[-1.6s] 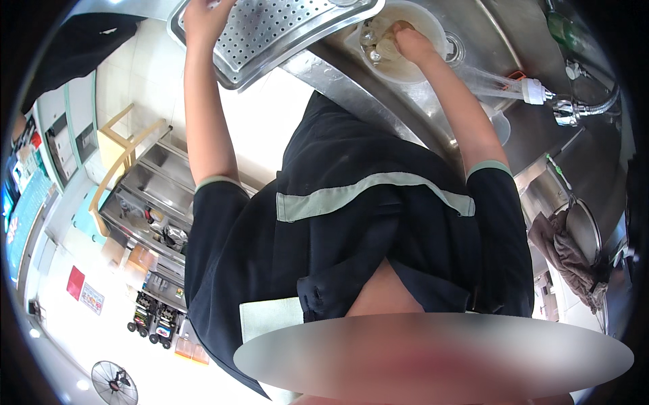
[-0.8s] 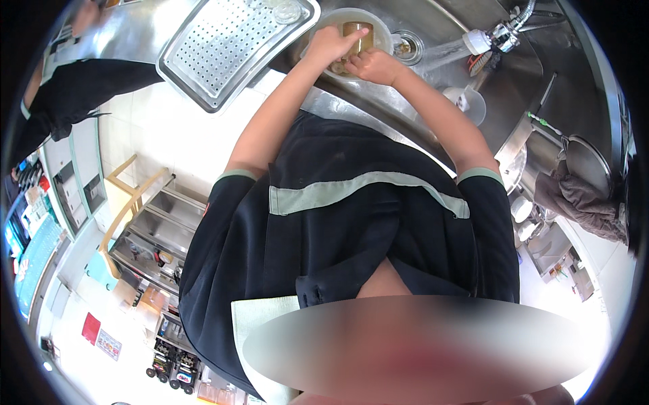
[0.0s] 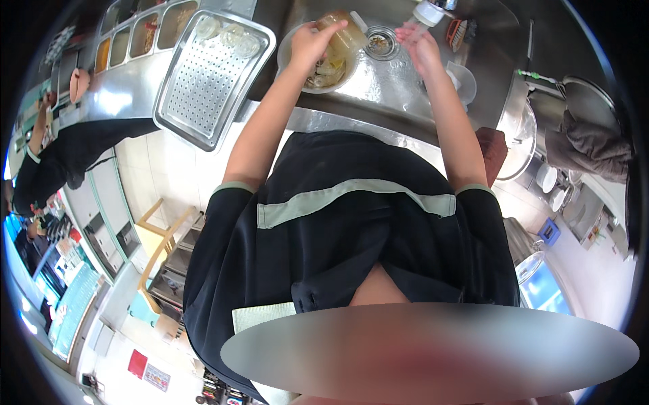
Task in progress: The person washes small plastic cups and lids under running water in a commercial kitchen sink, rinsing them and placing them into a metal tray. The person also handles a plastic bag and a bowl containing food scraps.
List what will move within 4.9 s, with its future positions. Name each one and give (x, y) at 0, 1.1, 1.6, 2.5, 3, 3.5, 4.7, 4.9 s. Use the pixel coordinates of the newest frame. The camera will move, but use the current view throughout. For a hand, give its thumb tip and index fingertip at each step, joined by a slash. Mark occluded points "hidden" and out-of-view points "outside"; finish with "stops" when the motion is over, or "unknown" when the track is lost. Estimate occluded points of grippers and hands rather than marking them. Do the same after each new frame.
amber plastic measuring cup: (343, 32) hidden (381, 49) (432, 62) (389, 38) (401, 40) (382, 57) (388, 52)
left hand: (345, 26)/(325, 29) (423, 35)/(427, 33) (381, 30)/(385, 31) (406, 25)/(411, 28) (374, 7)/(374, 7) (375, 29)/(380, 39) (393, 36)/(395, 46) (390, 34)/(397, 44)
right hand: (406, 32)/(403, 25) (409, 52)/(413, 55) (400, 46)/(402, 43) (429, 79)/(437, 73) (410, 40)/(403, 52) (417, 48)/(409, 55) (373, 55)/(371, 54) (392, 56)/(395, 51)

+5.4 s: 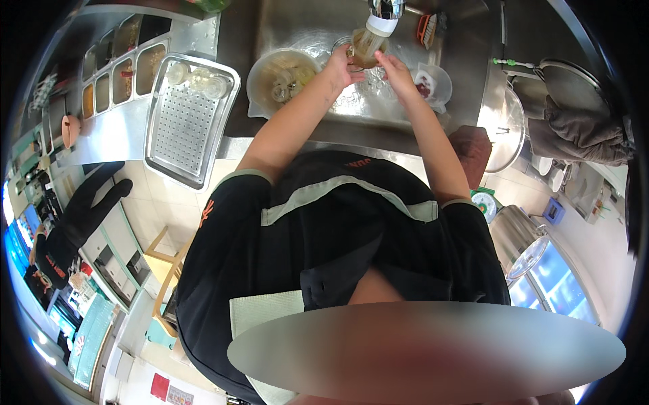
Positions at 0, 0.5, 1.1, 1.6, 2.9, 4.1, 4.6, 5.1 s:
amber plastic measuring cup: (366, 48) (418, 69) hidden hidden hidden hidden hidden hidden
large clear ribbed plastic jar: hidden hidden hidden hidden hidden hidden (287, 113) (185, 241)
left hand: (347, 45)/(358, 57) (366, 40)/(374, 40) (349, 83)/(345, 68) (332, 82)/(327, 71) unknown
right hand: (376, 55)/(377, 65) (416, 105)/(417, 94) (595, 111)/(612, 118) unknown

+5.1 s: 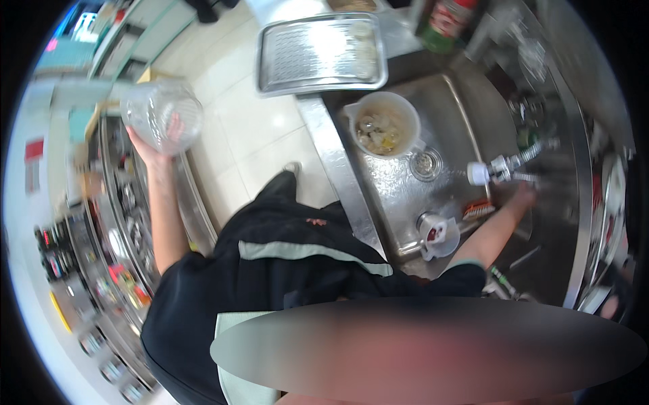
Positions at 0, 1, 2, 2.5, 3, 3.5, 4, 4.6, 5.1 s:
large clear ribbed plastic jar: (162, 115) (194, 52) (221, 23) (241, 77) (275, 63) hidden hidden hidden hidden
left hand: (128, 140)/(149, 122) (175, 63)/(181, 61) (202, 28)/(209, 17) (220, 81)/(232, 76) (268, 59)/(274, 64) (231, 95)/(232, 98) (181, 131)/(178, 135) (240, 161)/(224, 166) (290, 137)/(279, 149)
right hand: (534, 175)/(543, 183) (193, 72)/(204, 53) (253, 53)/(249, 41) (256, 51)/(248, 40) (255, 52)/(249, 41) (238, 72)/(236, 60) (274, 203)/(275, 202) (501, 176)/(497, 175) (495, 150)/(495, 149)

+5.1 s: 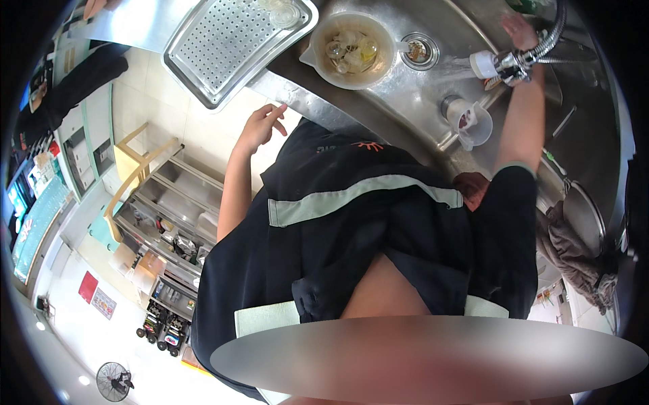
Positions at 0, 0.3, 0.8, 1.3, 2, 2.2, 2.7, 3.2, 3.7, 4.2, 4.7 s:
small yellowish plastic cup: hidden hidden hidden hidden hidden hidden (366, 41) (443, 71) (440, 61) (451, 67) (422, 46)
left hand: (283, 106)/(281, 120) (277, 106)/(276, 118) (254, 127)/(259, 136) (283, 122)/(285, 131) (373, 50)/(365, 45) (367, 48)/(360, 45) (367, 44)/(363, 37) (439, 87)/(437, 78) (434, 79)/(433, 72) (446, 81)/(446, 74) (423, 51)/(421, 32)
right hand: (521, 17)/(519, 13) (468, 60)/(461, 53) (352, 47)/(351, 39) (355, 69)/(361, 60) (434, 74)/(438, 69) (437, 78)/(442, 70) (475, 60)/(478, 54) outside (462, 21)/(466, 16) (444, 71)/(435, 65) (447, 60)/(436, 51)

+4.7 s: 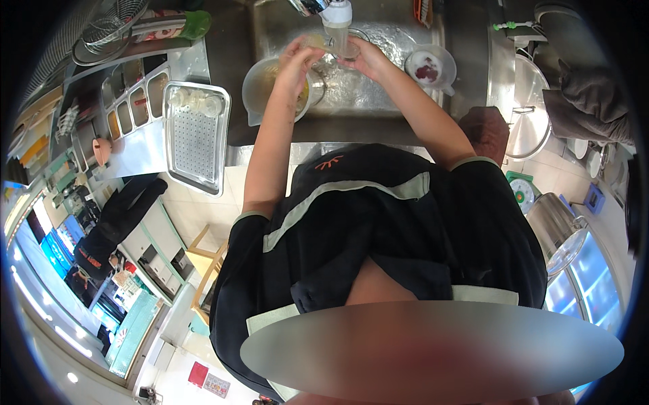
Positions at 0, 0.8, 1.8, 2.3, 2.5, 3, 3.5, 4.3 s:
small clear plastic cup: (346, 49) (347, 45) (375, 66) (378, 67) (377, 65) (357, 64) (370, 70) (348, 52)
small yellowish plastic cup: (314, 47) (302, 55) (322, 48) (332, 41) (334, 43) (333, 38) (340, 44) (297, 60)
left hand: (313, 51)/(307, 37) (295, 55)/(295, 46) (321, 48)/(315, 37) (324, 44)/(326, 31) (322, 47)/(327, 31) (327, 46)/(329, 27) (356, 54)/(337, 34) (318, 66)/(295, 47)
right hand: (349, 37)/(338, 38) (356, 27)/(349, 25) (371, 57)/(373, 55) (372, 59)/(373, 57) (371, 63)/(372, 53) (347, 57)/(346, 43) (369, 54)/(365, 54) (352, 38)/(345, 43)

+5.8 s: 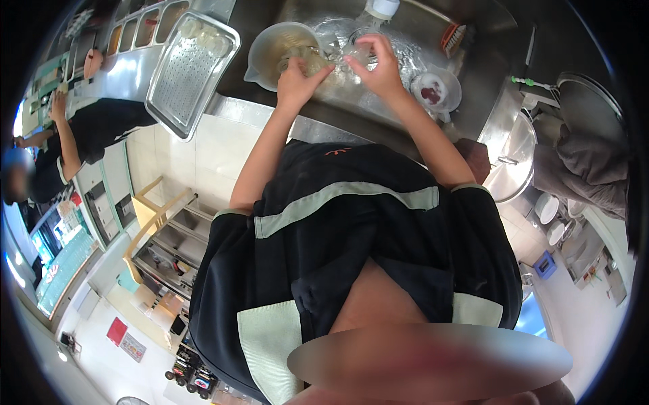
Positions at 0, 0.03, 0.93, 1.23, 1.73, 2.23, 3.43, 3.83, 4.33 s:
small clear plastic cup: (360, 54) (362, 52) (381, 72) (390, 87) (224, 16) (206, 33) (220, 45) (220, 45) hidden
small yellowish plastic cup: (307, 63) (307, 62) (327, 78) (320, 77) (178, 52) (202, 20) (177, 40) hidden hidden
left hand: (331, 73)/(302, 63) (330, 72)/(301, 62) (336, 89)/(322, 70) (325, 93)/(317, 70) (177, 61)/(173, 51) (195, 27)/(196, 16) (154, 50)/(149, 46) (191, 78)/(194, 75) (216, 108)/(219, 108)
right hand: (348, 58)/(361, 42) (350, 55)/(364, 40) (382, 79)/(380, 65) (378, 85)/(393, 65) (226, 29)/(246, 1) (216, 36)/(208, 19) (296, 23)/(302, 23) (428, 19)/(420, 22) (414, 15)/(389, 16)

